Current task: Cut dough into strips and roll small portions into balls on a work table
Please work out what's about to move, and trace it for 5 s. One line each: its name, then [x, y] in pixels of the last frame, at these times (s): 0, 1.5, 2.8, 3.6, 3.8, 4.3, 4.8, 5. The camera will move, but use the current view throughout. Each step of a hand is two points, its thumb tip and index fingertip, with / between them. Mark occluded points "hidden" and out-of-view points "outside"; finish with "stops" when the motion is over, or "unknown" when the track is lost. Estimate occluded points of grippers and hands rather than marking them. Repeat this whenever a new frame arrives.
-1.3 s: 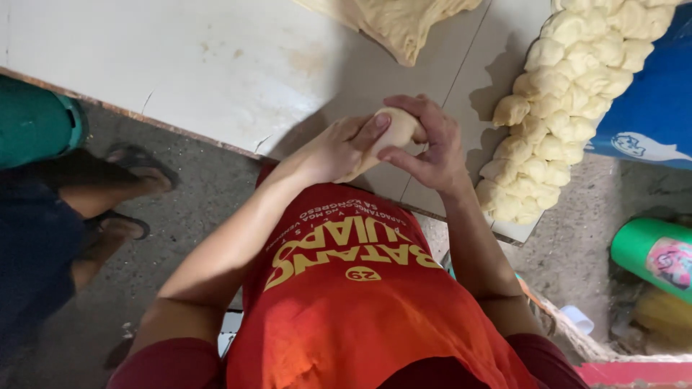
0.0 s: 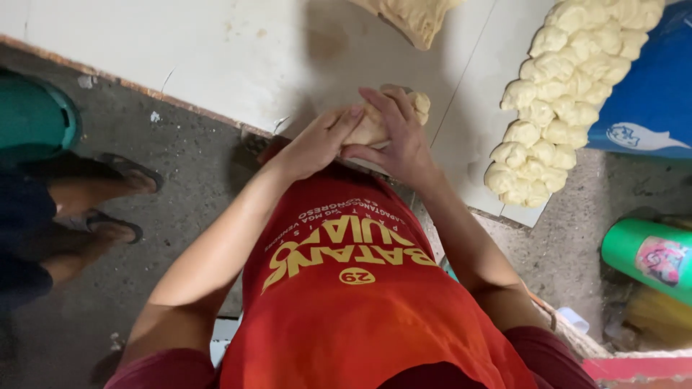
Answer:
knife with wooden handle: hidden hidden outside outside [460, 9] [464, 22] outside outside
long dough strip: hidden hidden hidden hidden hidden hidden outside [345, 2]
short dough piece: [378, 121] [429, 99] outside hidden hidden hidden hidden hidden
left hand: [366, 108]/[388, 121] [407, 108]/[428, 75] [197, 7]/outside outside outside [359, 18]/[352, 11] outside outside
right hand: [343, 154]/[366, 88] [510, 109]/[530, 116] outside outside [503, 42]/[484, 20] [518, 63]/[494, 30] outside outside

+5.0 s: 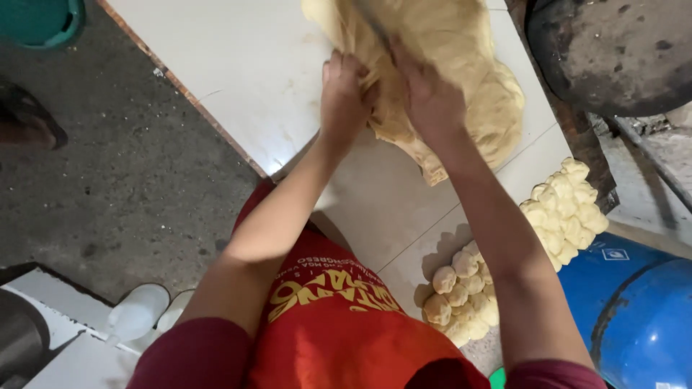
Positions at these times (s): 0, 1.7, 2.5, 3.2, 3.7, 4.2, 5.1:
knife with wooden handle: [378, 27] [476, 194] [492, 211] [488, 76] hidden hidden hidden
long dough strip: [384, 119] hidden [339, 114] [353, 76] [303, 115] [326, 33] [267, 97]
right hand: [416, 79]/[400, 43] [507, 247]/[504, 221] [537, 262]/[532, 250] [380, 101]/[394, 91] [377, 117]/[400, 103] unknown

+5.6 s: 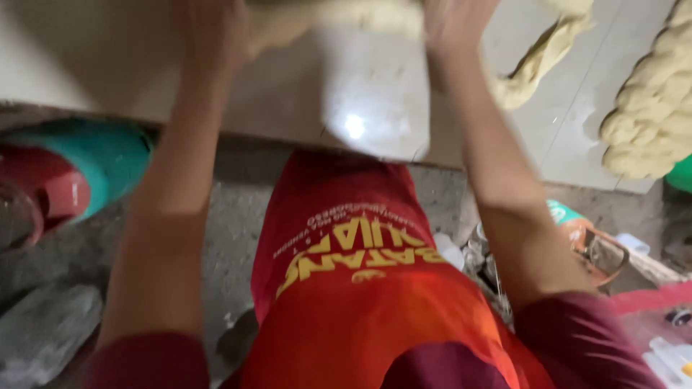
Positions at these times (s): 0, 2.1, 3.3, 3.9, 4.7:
long dough strip: [373, 13] [340, 87] [399, 47] [369, 67] [387, 60]
right hand: [397, 25]/outside [515, 81]/[552, 57] [554, 73]/[548, 73] [550, 149]/[579, 123] [603, 143]/[629, 120]

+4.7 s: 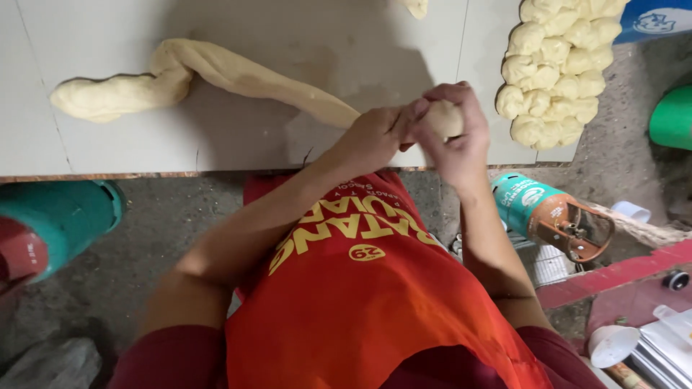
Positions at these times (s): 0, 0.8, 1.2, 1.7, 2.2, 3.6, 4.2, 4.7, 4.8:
long dough strip: [238, 73] [220, 65] [236, 77] [236, 77] [236, 77] [242, 74] [257, 74] stops
small dough ball: [442, 119] [434, 69] [424, 106] [514, 163] [519, 135] [505, 128] stops
small dough ball: hidden hidden hidden hidden hidden [437, 102] [482, 99] [515, 96] [517, 100]
left hand: [422, 105]/[412, 151] [415, 147]/[397, 163] [409, 80]/[448, 27] [526, 103]/[548, 96] [560, 85]/[546, 75] [408, 101]/[418, 89] [505, 80]/[516, 62] [450, 94]/[470, 49] [431, 95]/[436, 46]
right hand: [415, 122]/[435, 94] [420, 59]/[431, 62] [417, 112]/[420, 93] [549, 157]/[549, 150] [548, 146]/[563, 130] [430, 106]/[433, 103] [440, 137]/[450, 109] [521, 108]/[543, 102] [534, 123]/[557, 113]

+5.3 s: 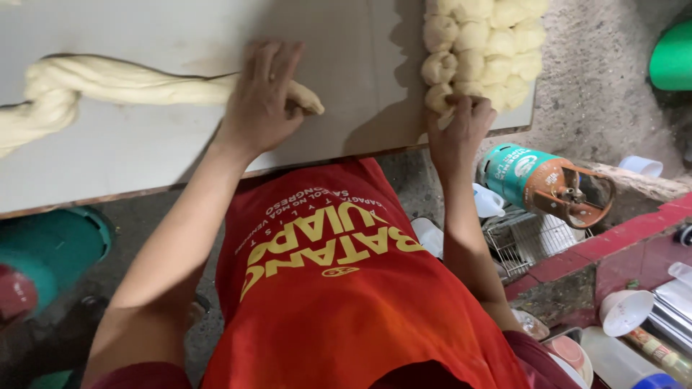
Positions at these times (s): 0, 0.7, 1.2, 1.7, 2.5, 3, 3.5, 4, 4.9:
long dough strip: [135, 84] [42, 77] [13, 93] [71, 86] [83, 90] [41, 91] [28, 95] [106, 106] [77, 101]
small dough ball: hidden hidden hidden hidden hidden [234, 41] outside outside hidden
left hand: [297, 99]/[297, 47] [163, 44]/[194, 96] [176, 26]/[211, 91] [249, 16]/outside [219, 21]/[229, 53] [237, 62]/outside [247, 38]/[272, 75] [226, 44]/outside [240, 58]/[224, 31]
right hand: [430, 114]/[450, 99] [195, 102]/[180, 14] [220, 16]/[239, 14] [294, 41]/[273, 2] [224, 62]/outside [204, 70]/[219, 26] outside outside [216, 86]/outside

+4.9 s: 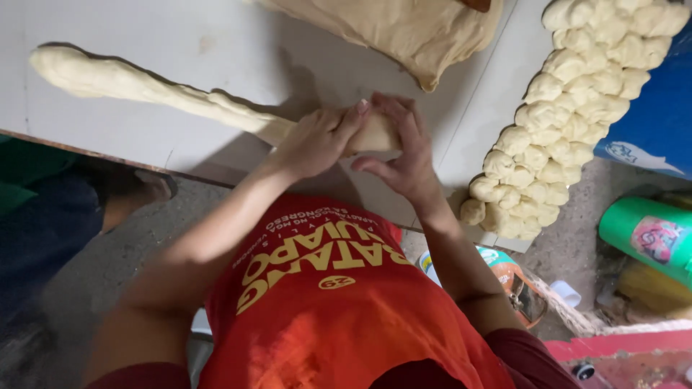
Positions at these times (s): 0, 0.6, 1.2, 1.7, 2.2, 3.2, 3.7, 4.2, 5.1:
long dough strip: [200, 103] [201, 118] [199, 107] [177, 108] [167, 111] [173, 125] [173, 121] [198, 125] hidden
small dough ball: hidden [425, 143] [540, 75] hidden hidden hidden hidden hidden hidden
small dough ball: hidden hidden hidden [355, 141] [385, 138] [510, 77] stops
small dough ball: hidden hidden hidden hidden hidden hidden [383, 152] [438, 140] [522, 122]
left hand: [361, 137]/[361, 113] [379, 158]/[380, 157] [347, 129]/[346, 80] [359, 140]/[353, 125] [362, 183]/[360, 168] [322, 114]/[328, 143] [362, 156]/[358, 161] [373, 121]/[377, 83] unknown
right hand: [352, 174]/[382, 99] [411, 125]/[425, 125] [524, 74]/[550, 67] [328, 163]/[352, 107] [375, 122]/[384, 123] [321, 169]/[343, 90] [352, 135]/[369, 134] [370, 146]/[394, 118] [538, 126]/[533, 122]

